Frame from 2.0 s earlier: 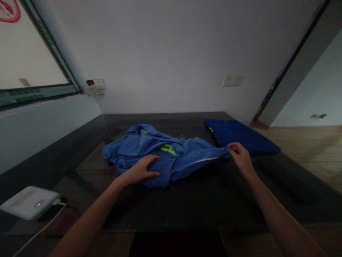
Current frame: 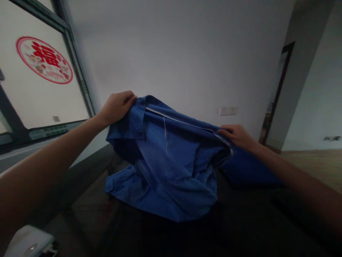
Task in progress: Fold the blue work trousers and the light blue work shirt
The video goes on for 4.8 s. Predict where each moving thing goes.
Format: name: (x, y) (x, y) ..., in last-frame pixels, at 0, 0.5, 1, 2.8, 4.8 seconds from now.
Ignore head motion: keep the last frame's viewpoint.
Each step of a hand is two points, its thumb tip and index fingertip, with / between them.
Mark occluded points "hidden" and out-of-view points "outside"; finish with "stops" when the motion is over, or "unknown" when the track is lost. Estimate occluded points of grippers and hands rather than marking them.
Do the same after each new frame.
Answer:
light blue work shirt: (168, 161) (156, 173) (158, 191) (139, 173) hidden
left hand: (137, 98)/(135, 103) (117, 117)/(115, 119) unknown
right hand: (216, 131)/(223, 139) (210, 177)/(206, 176) (199, 158)/(197, 156) (161, 161)/(160, 159) unknown

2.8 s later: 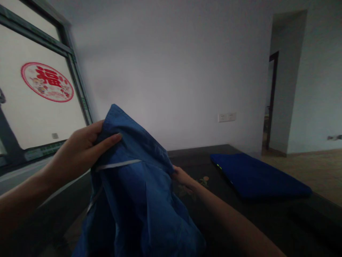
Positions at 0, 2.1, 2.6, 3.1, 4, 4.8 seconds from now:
light blue work shirt: (139, 193) hidden hidden (165, 128) (168, 151) (168, 153)

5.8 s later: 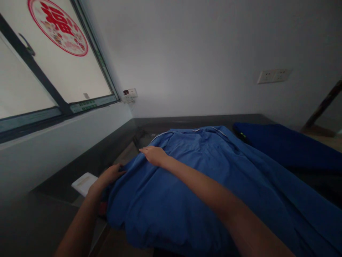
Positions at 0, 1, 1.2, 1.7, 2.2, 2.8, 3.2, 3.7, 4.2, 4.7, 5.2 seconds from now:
light blue work shirt: (195, 186) (210, 182) (211, 181) (208, 184) (211, 186) (210, 188) (207, 188) (208, 189) (211, 192) stops
left hand: (127, 170)/(124, 167) (185, 218)/(193, 195) (168, 216)/(174, 191) (180, 228)/(193, 210) (206, 254)/(218, 227) outside/(228, 250) (170, 255)/(177, 248) (160, 251)/(169, 241) (189, 154)/(188, 147) (188, 149)/(187, 143) (186, 149)/(186, 143)
right hand: (146, 155)/(139, 152) (166, 159)/(165, 150) (172, 156)/(167, 147) (184, 145)/(180, 140) (179, 151)/(179, 142) (190, 143)/(189, 136) (193, 144)/(191, 140) (196, 148)/(191, 146) (201, 169)/(196, 162) (199, 168)/(195, 160) (237, 179)/(230, 170)

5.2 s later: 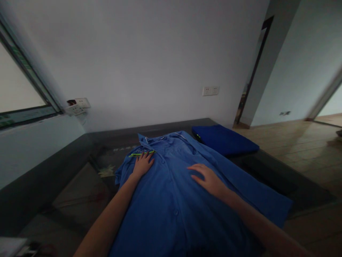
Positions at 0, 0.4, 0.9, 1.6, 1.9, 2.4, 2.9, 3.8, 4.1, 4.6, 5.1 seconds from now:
light blue work shirt: (176, 191) (176, 191) (194, 188) (181, 187) (178, 188) (176, 192) (177, 187) (179, 187) (178, 187) (177, 189) (169, 191)
left hand: (153, 159)/(152, 153) (161, 163)/(164, 156) (184, 148)/(186, 145) (174, 140)/(175, 138) (169, 143)/(169, 139) (179, 167)/(181, 157) (188, 195)/(193, 181) (188, 197)/(194, 183) (188, 197)/(194, 183) (187, 195)/(193, 183) (120, 173)/(120, 165)
right hand: (193, 176)/(188, 170) (238, 190)/(236, 183) (230, 184)/(220, 179) (193, 237)/(176, 229) (190, 253)/(173, 239) (201, 156)/(200, 147) (200, 133)/(198, 133) (207, 136)/(210, 133) (201, 131)/(197, 125) (216, 135)/(213, 133) (171, 155)/(167, 153)

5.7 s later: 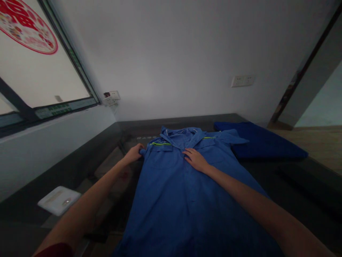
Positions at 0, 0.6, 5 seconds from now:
left hand: (140, 154)/(144, 148) (129, 160)/(135, 154) (155, 211)/(152, 214)
right hand: (185, 158)/(182, 153) (186, 158)/(182, 153) (216, 215)/(214, 218)

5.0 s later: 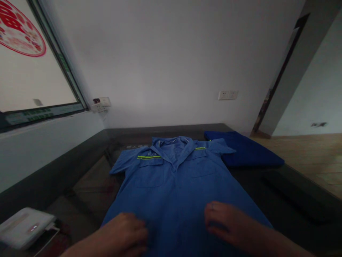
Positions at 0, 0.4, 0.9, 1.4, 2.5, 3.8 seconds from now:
light blue work shirt: (176, 189) (176, 189) (176, 175) (176, 175) (176, 180) (177, 180)
left hand: (145, 230)/(141, 234) (160, 148)/(160, 149) (160, 140)/(161, 139) unknown
right hand: (209, 228)/(207, 231) (199, 152)/(199, 153) (190, 139)/(189, 136) (191, 138)/(191, 139) (193, 141)/(194, 141) (192, 139)/(194, 144)

